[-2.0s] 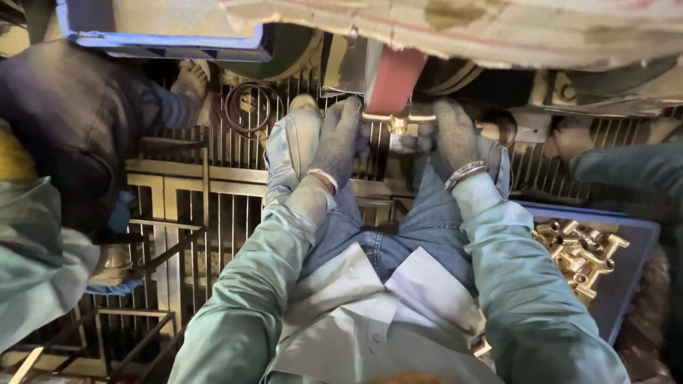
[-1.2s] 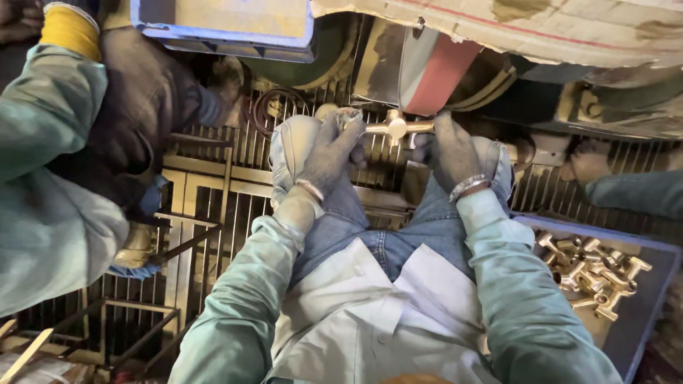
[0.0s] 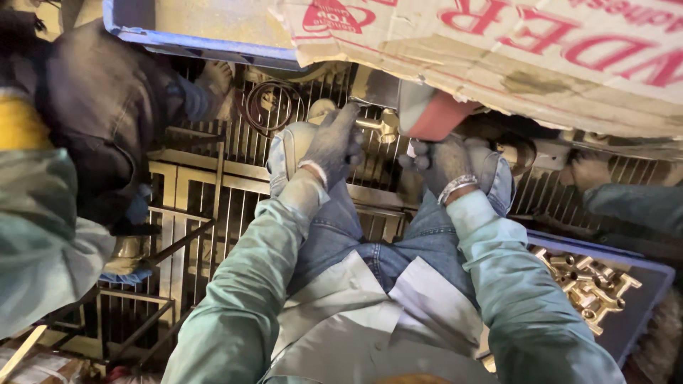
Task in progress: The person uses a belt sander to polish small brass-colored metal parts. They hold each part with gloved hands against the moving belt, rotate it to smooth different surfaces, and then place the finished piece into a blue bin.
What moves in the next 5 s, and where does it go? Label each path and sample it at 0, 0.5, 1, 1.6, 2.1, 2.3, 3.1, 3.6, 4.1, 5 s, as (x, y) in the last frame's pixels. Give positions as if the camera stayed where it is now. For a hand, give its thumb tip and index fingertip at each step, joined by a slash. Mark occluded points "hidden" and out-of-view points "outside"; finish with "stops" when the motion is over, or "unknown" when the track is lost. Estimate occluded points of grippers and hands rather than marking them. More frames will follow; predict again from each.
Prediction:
brass faucet body: (388, 126) (392, 172) (424, 199) (426, 144) (428, 143) (431, 149) (452, 181) (397, 146) (393, 134) (400, 169)
small grey rag: (355, 125) (359, 138) (391, 150) hidden hidden hidden (385, 166) (346, 137) (347, 121) (361, 142)
left hand: (353, 104)/(357, 114) (347, 132)/(361, 133) (378, 160)/(389, 164) (389, 106)/(405, 117) (380, 116)/(391, 122) (378, 108)/(392, 120) (403, 192)/(392, 153) (358, 144)/(357, 143) (360, 128)/(356, 128) (355, 145)/(362, 147)
right hand: (416, 151)/(410, 144) (430, 209)/(443, 175) (420, 218)/(427, 202) (468, 150)/(461, 147) (468, 132)/(457, 136) (464, 133)/(461, 116) (515, 180)/(491, 160) (450, 133)/(425, 145) (435, 123)/(413, 129) (431, 197)/(447, 159)

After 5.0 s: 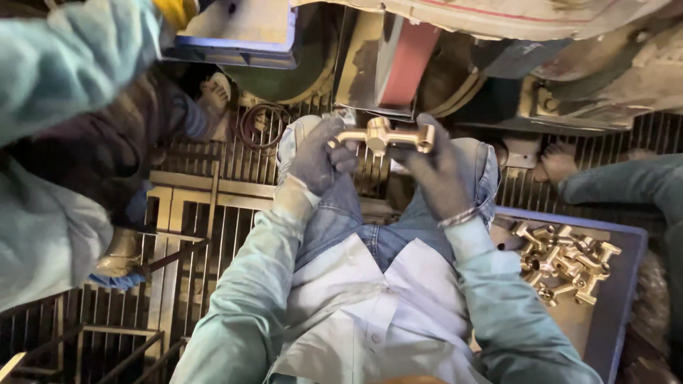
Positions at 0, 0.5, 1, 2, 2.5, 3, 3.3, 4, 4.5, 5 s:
brass faucet body: (379, 137) (413, 130) (401, 129) (406, 125) (435, 193) (401, 199) (381, 162) (374, 121) (374, 120) (368, 128)
small grey rag: (344, 116) (388, 129) (376, 123) (379, 122) (374, 148) (398, 162) (343, 122) hidden hidden (353, 99)
left hand: (339, 119)/(345, 122) (404, 149)/(396, 126) (394, 127)/(392, 128) (397, 122)/(393, 128) (376, 158)/(379, 144) (399, 193)/(402, 153) (356, 125)/(357, 124) (345, 103)/(349, 113) (344, 103)/(346, 106) (340, 93)/(355, 89)
right hand: (408, 156)/(418, 125) (405, 150)/(421, 112) (401, 131)/(402, 112) (411, 104)/(400, 126) (457, 173)/(429, 165) (417, 171)/(401, 170) (435, 166)/(414, 170) (421, 107)/(394, 126) (421, 114)/(402, 124) (397, 151)/(399, 150)

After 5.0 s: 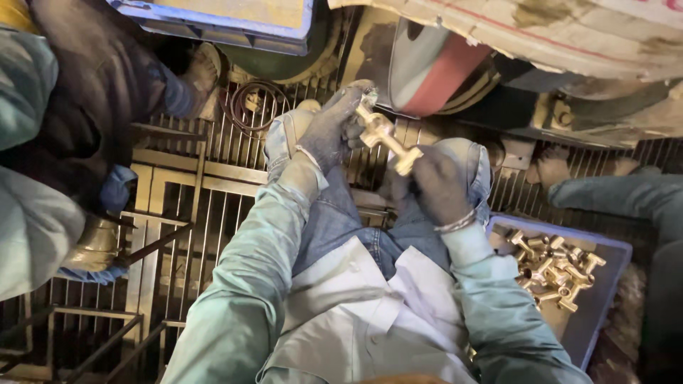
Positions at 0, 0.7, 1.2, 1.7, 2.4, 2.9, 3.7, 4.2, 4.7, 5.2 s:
brass faucet body: (380, 131) (398, 145) (395, 112) (387, 109) (347, 130) outside hidden hidden hidden outside
brass faucet body: hidden hidden hidden hidden hidden hidden hidden hidden (608, 273) (516, 186)
small grey rag: (366, 98) hidden hidden hidden (330, 85) (327, 86) (371, 136) (369, 132) (380, 139) (410, 181)
left hand: (354, 90)/(369, 87) (362, 102)/(365, 107) (358, 97)/(361, 107) (357, 88)/(360, 92) (308, 75)/(329, 77) (312, 63)/(328, 64) (369, 129)/(380, 136) (365, 125)/(377, 128) (379, 129)/(385, 140) (418, 207)/(423, 171)
right hand: (410, 160)/(411, 158) (438, 146)/(410, 162) (435, 120)/(416, 139) (435, 116)/(406, 132) (380, 182)/(383, 170) (386, 170)/(385, 169) (520, 284)/(534, 288) (497, 258)/(489, 259) (600, 294)/(571, 275) (568, 171)/(541, 147)

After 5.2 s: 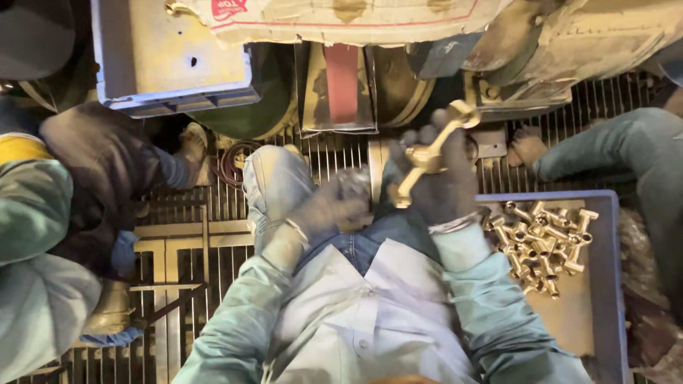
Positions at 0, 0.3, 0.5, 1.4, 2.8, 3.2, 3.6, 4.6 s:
brass faucet body: (429, 156) (373, 160) (355, 150) (359, 137) (331, 147) (329, 140) (326, 140) (345, 149)
small grey rag: (355, 183) (329, 170) (309, 144) hidden (292, 146) (292, 141) (296, 142) (304, 144)
left hand: (368, 203)/(366, 172) (341, 189)/(346, 172) (312, 148)/(320, 153) (318, 124)/(333, 136) (297, 149)/(304, 151) (303, 145)/(305, 151) (316, 143)/(306, 139) (306, 153)/(311, 155)
right hand: (460, 129)/(437, 118) (394, 151)/(399, 122) (394, 159)/(390, 137) (394, 130)/(387, 128) (370, 135)/(362, 135) (361, 125)/(345, 133) (342, 132)/(329, 138) (381, 135)/(369, 134)

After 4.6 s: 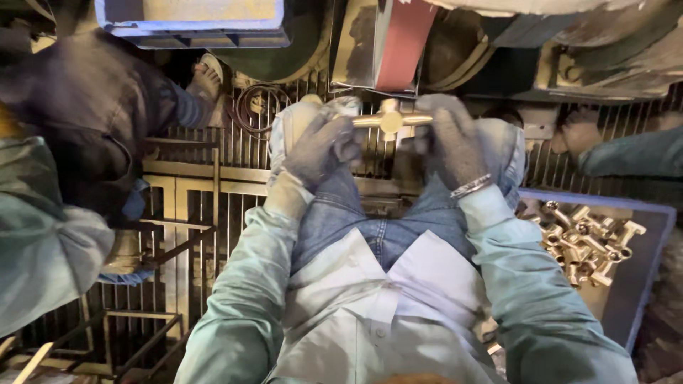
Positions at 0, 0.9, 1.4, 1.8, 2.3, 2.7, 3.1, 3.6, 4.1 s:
brass faucet body: (391, 121) (405, 106) (412, 107) (405, 104) (411, 110) (374, 110) (372, 100) (365, 96) (366, 94)
small grey rag: (344, 108) hidden hidden hidden (355, 98) (319, 107) (321, 91) hidden hidden
left hand: (345, 119)/(350, 121) (359, 82)/(369, 93) (351, 81)/(369, 95) (354, 78)/(370, 96) (371, 98)/(372, 92) (333, 107)/(334, 104) (337, 95)/(334, 90) (329, 79)/(332, 95) (329, 74)/(335, 95)
right hand: (438, 110)/(422, 105) (437, 112)/(435, 105) (443, 64)/(438, 71) (444, 75)/(434, 91) (453, 106)/(441, 101) (421, 92)/(402, 108) (411, 74)/(391, 91) (407, 91)/(395, 98) (409, 84)/(401, 100)

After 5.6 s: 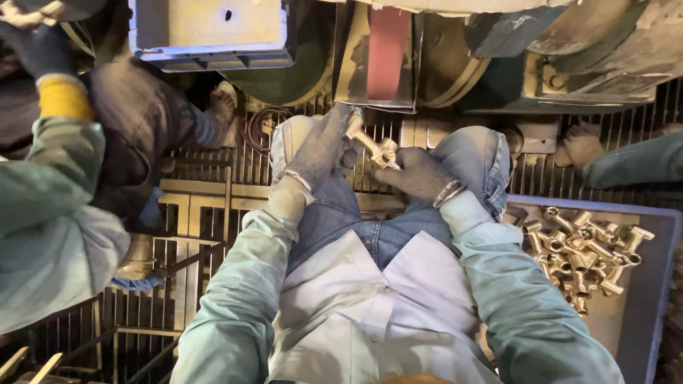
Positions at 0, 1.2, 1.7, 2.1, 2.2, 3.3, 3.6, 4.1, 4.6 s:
brass faucet body: (381, 151) (395, 122) (394, 123) (392, 123) (392, 123) (392, 123) (394, 120) (397, 113) (396, 111)
small grey rag: (354, 115) (360, 113) (358, 113) (358, 113) (358, 113) (358, 112) (358, 107) (362, 103) hidden
left hand: (340, 109)/(355, 131) (354, 101)/(363, 114) (354, 100)/(363, 112) (354, 101)/(363, 111) (353, 101)/(362, 111) (355, 101)/(362, 109) (349, 95)/(363, 108) (352, 89)/(367, 102) (359, 94)/(372, 102)
right hand: (379, 175)/(391, 174) (438, 103)/(419, 116) (434, 104)/(418, 114) (432, 104)/(415, 114) (432, 105)/(416, 116) (432, 106)/(415, 115) (436, 103)/(417, 113) (435, 98)/(422, 107) (429, 95)/(422, 102)

